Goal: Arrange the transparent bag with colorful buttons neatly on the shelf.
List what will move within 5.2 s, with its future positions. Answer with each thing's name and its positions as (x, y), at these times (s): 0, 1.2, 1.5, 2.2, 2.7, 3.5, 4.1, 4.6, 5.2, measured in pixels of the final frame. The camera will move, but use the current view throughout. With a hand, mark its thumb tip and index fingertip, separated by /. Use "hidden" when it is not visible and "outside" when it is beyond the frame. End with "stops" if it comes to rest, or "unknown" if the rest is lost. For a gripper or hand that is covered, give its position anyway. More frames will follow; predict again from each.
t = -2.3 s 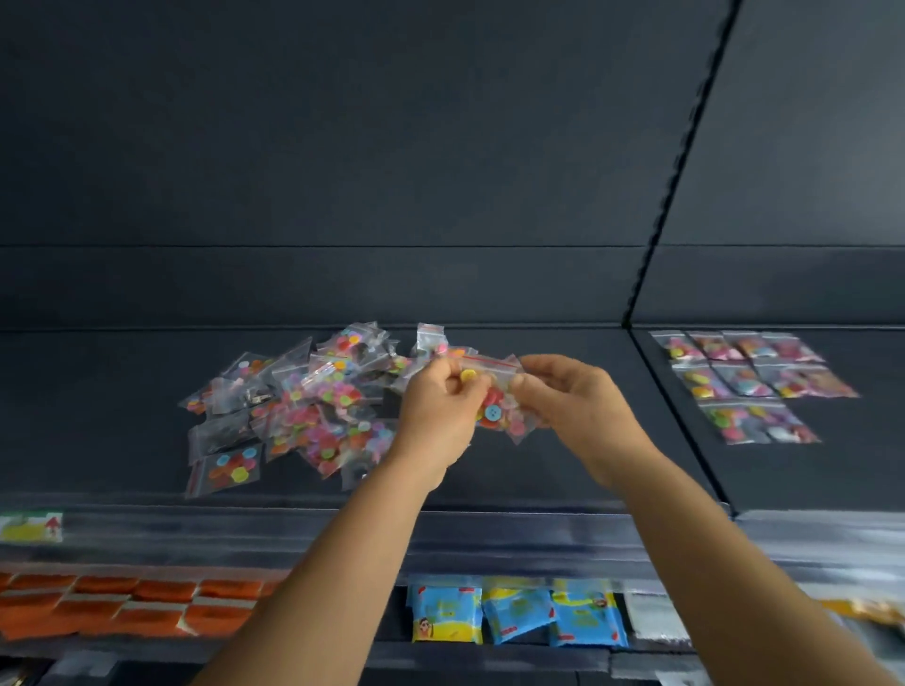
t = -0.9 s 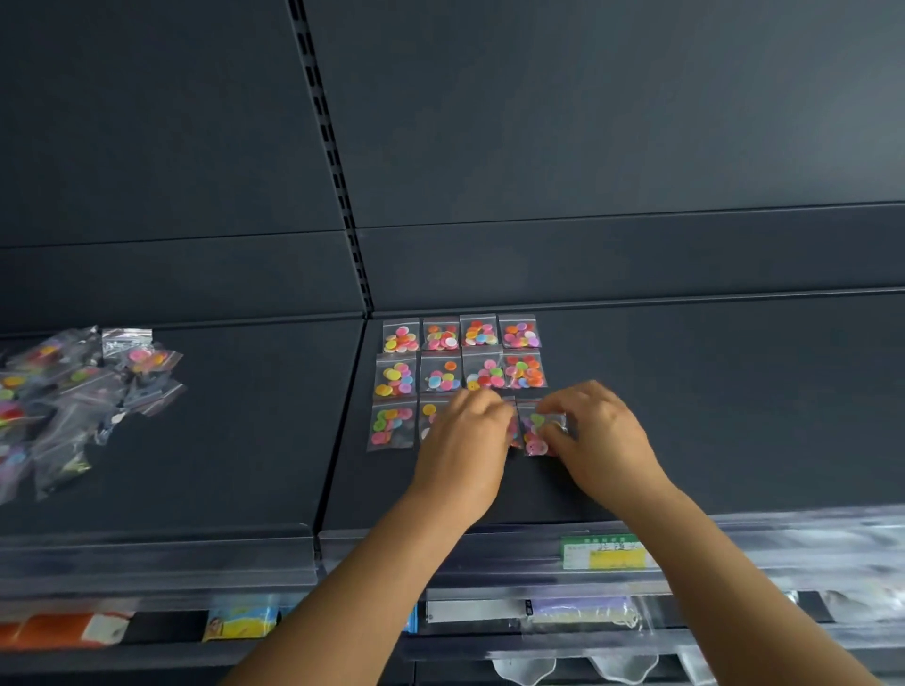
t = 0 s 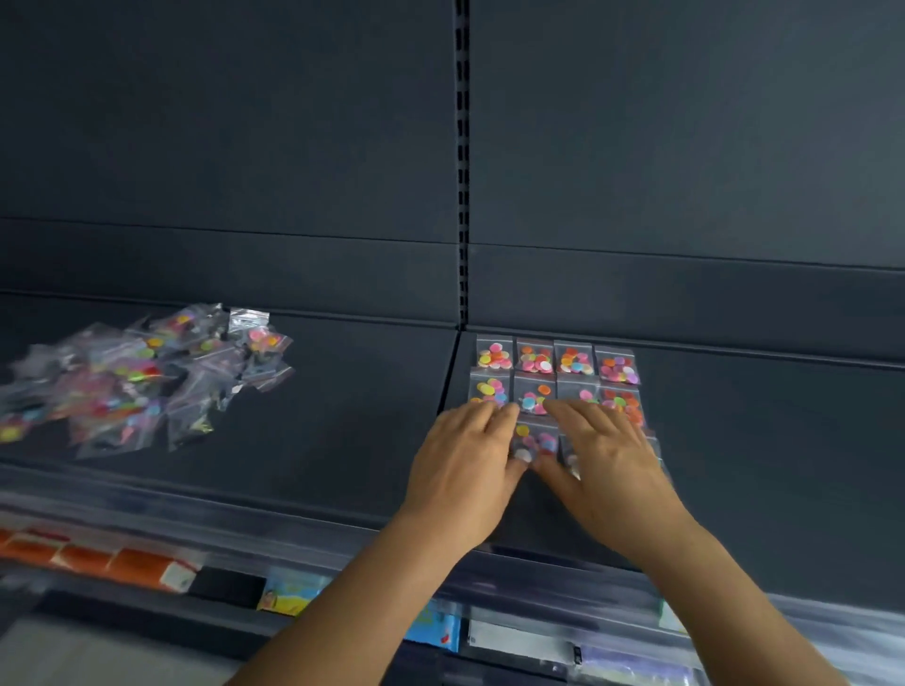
clear bag of mostly pink buttons: (43, 390) (43, 390) (43, 390) (43, 390) (43, 390) (64, 389) (25, 370) (117, 369) (442, 414)
clear bag of colorful buttons: hidden (100, 373) (117, 366) (73, 338) (162, 367) (151, 374) (113, 382) (141, 364) (466, 407)
left hand: (529, 447)/(519, 385) (71, 399)/(66, 364) (87, 368)/(83, 348) (14, 310)/(21, 312) (165, 372)/(171, 374) (82, 386)/(83, 372) (51, 360)/(61, 364) (163, 353)/(155, 342) (454, 399)/(459, 420)
right hand: (530, 450)/(543, 392) (103, 391)/(119, 357) (114, 368)/(137, 355) (98, 331)/(107, 326) (172, 380)/(175, 384) (168, 378)/(173, 391) (146, 376)/(139, 383) (181, 353)/(166, 366) (487, 385)/(477, 411)

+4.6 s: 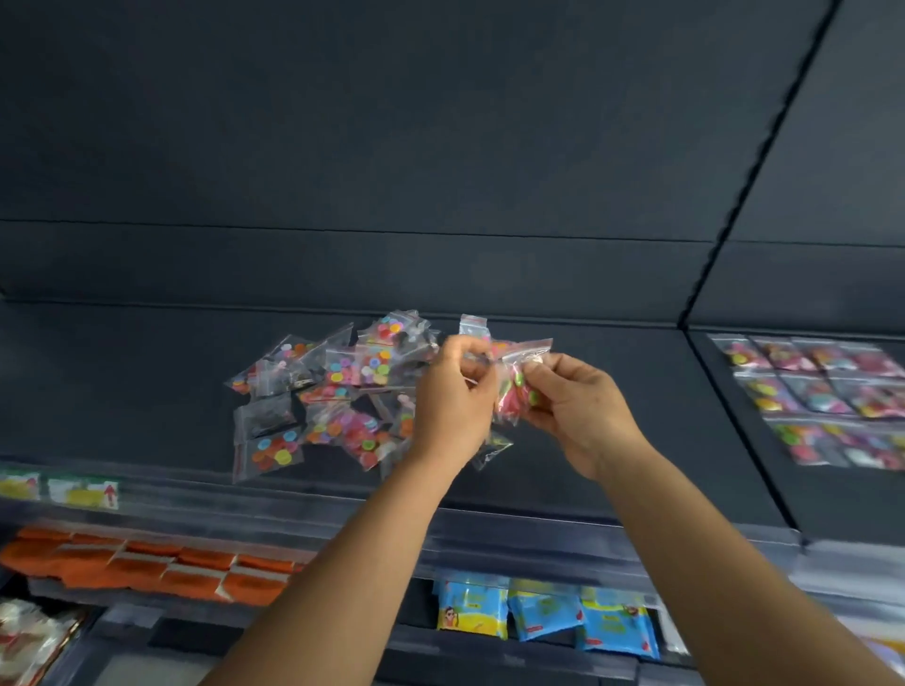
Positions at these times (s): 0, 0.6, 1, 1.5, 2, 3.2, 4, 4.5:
clear bag of mostly pink buttons: (502, 382) (875, 417) (863, 487) (874, 499) (860, 487) (879, 506) stops
clear bag of colorful buttons: (526, 376) (879, 409) (902, 489) (900, 493) outside outside stops
left hand: (497, 363)/(499, 352) (855, 401)/(855, 423) (842, 471)/(836, 469) (892, 509)/(879, 488) outside/(892, 486) (597, 474)/(567, 403) (354, 382)/(335, 347) (347, 361)/(320, 330)
right hand: (522, 363)/(519, 377) (885, 386)/(882, 413) (904, 467)/outside outside/(893, 493) outside/(895, 508) (616, 469)/(595, 405) (378, 388)/(384, 352) (368, 366)/(391, 327)

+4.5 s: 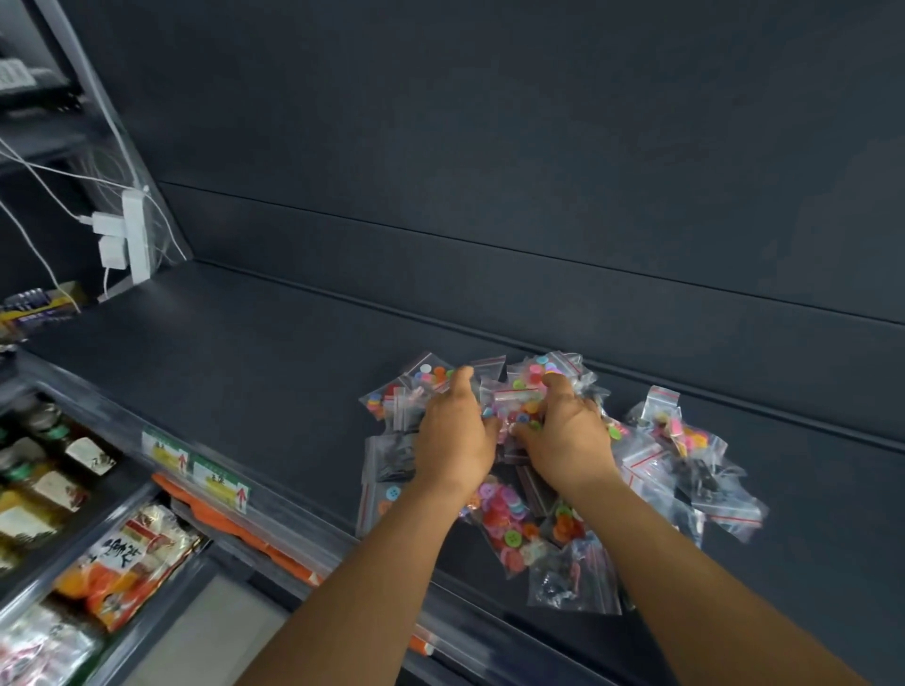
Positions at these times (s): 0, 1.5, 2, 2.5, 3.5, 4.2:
clear bag of colorful buttons: (489, 403) outside outside outside hidden hidden
clear bag of colorful buttons: (525, 407) outside outside outside outside outside
left hand: (493, 410)/(469, 365) outside outside outside outside outside
right hand: (515, 421)/(549, 377) outside outside outside outside outside

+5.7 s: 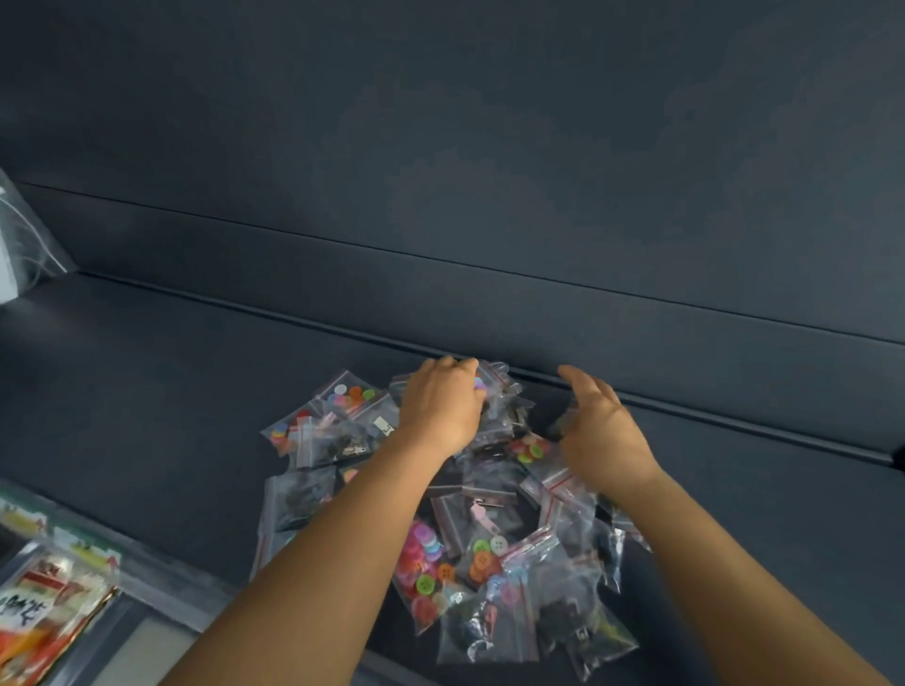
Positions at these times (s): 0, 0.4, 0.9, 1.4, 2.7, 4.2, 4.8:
clear bag of colorful buttons: (484, 382) (499, 383) (525, 430) (547, 456) hidden outside outside
clear bag of colorful buttons: hidden hidden hidden (615, 465) outside outside outside
left hand: (479, 379)/(470, 362) (478, 379)/(482, 371) (511, 418)/(509, 408) (527, 440)/(525, 423) outside outside outside
right hand: (575, 429)/(562, 364) (573, 423)/(566, 418) (574, 430)/(552, 432) (612, 468)/(625, 428) outside outside outside

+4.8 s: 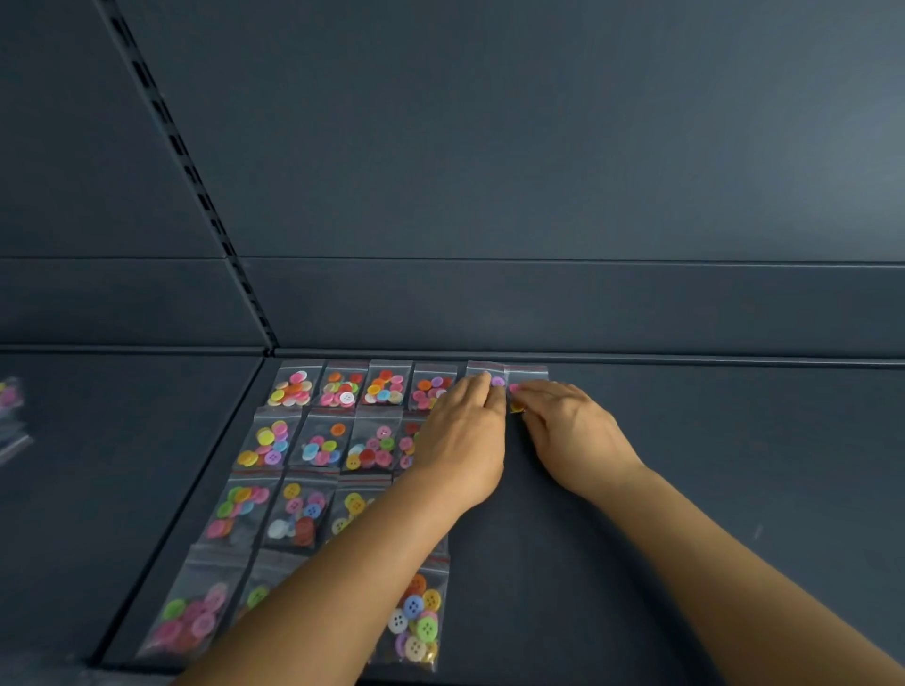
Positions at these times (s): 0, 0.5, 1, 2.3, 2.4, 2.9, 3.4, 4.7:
clear bag of colorful buttons: outside outside outside outside outside outside outside (77, 532)
clear bag of colorful buttons: hidden hidden hidden hidden hidden hidden outside (125, 535)
left hand: (481, 422)/(501, 365) (483, 432)/(503, 376) (407, 407)/(395, 337) outside outside outside outside (90, 532)/(76, 533)
right hand: (529, 404)/(508, 390) (529, 406)/(514, 384) (431, 419)/(435, 357) outside outside outside outside (101, 525)/(168, 474)

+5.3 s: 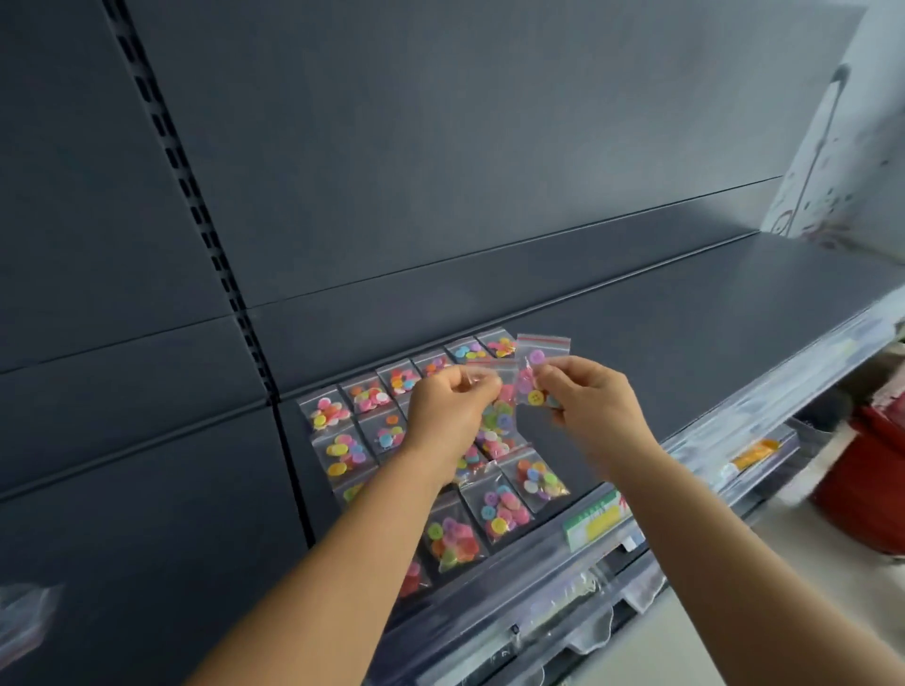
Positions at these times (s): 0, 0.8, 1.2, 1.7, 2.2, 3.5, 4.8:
clear bag of colorful buttons: (495, 403) (509, 378) (502, 378) (504, 377) (511, 376) hidden hidden
left hand: (496, 377)/(497, 380) (488, 361)/(486, 353) (507, 399)/(510, 372) (508, 394)/(506, 357) (507, 401)/(501, 355) outside outside
right hand: (539, 370)/(528, 381) (544, 359)/(539, 347) (543, 374)/(533, 380) (538, 367)/(535, 384) (531, 375)/(517, 372) outside outside

